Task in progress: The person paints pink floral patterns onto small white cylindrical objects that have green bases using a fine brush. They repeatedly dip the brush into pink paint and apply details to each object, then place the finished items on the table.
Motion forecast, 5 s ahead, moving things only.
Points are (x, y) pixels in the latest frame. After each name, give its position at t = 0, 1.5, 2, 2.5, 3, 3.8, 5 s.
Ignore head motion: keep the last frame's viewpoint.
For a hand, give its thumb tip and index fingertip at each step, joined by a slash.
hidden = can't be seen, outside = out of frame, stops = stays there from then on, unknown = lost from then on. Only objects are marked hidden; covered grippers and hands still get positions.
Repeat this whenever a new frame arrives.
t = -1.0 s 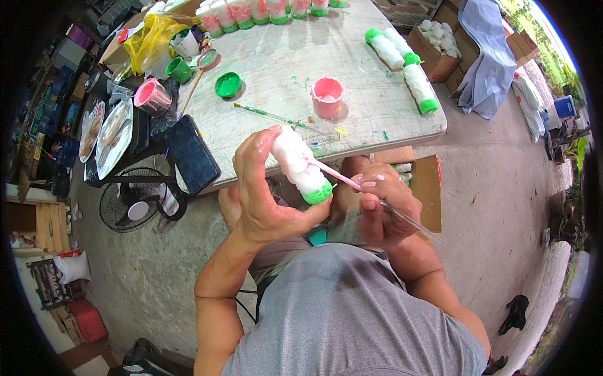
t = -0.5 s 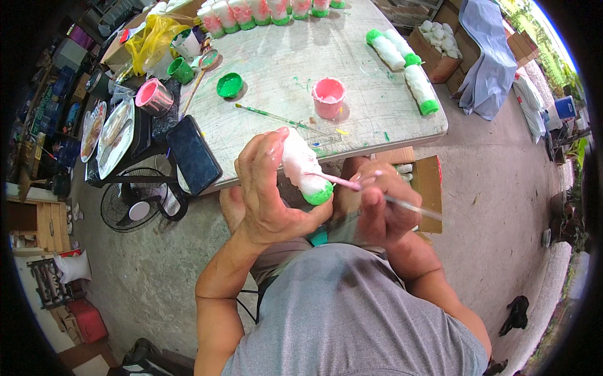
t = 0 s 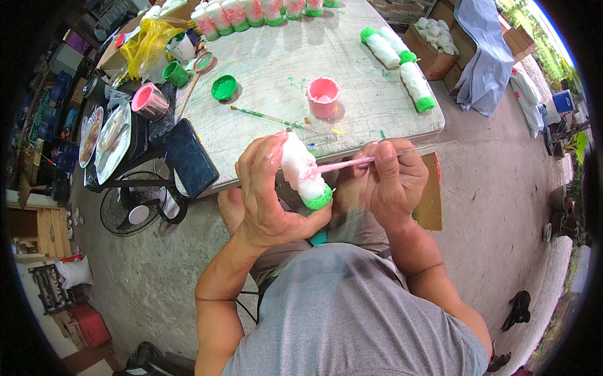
white cylindrical figure with green base: (304, 171) (314, 186) (314, 182) (310, 176) (309, 175) (305, 173) (303, 173)
pink paintbrush with clear handle: (374, 159) (388, 153) (392, 153) (394, 162) (388, 158) (382, 209) (377, 159)
left hand: (317, 189)/(281, 141) (325, 215)/(288, 144) (323, 209)/(296, 141) (335, 198)/(285, 151) (330, 195)/(282, 160) (323, 189)/(291, 164) (325, 185)/(274, 152)
right hand: (380, 148)/(370, 151) (390, 147)/(381, 150) (387, 145)/(382, 151) (392, 153)/(387, 158) (384, 149)/(379, 154) (346, 193)/(360, 190) (372, 147)/(365, 155)

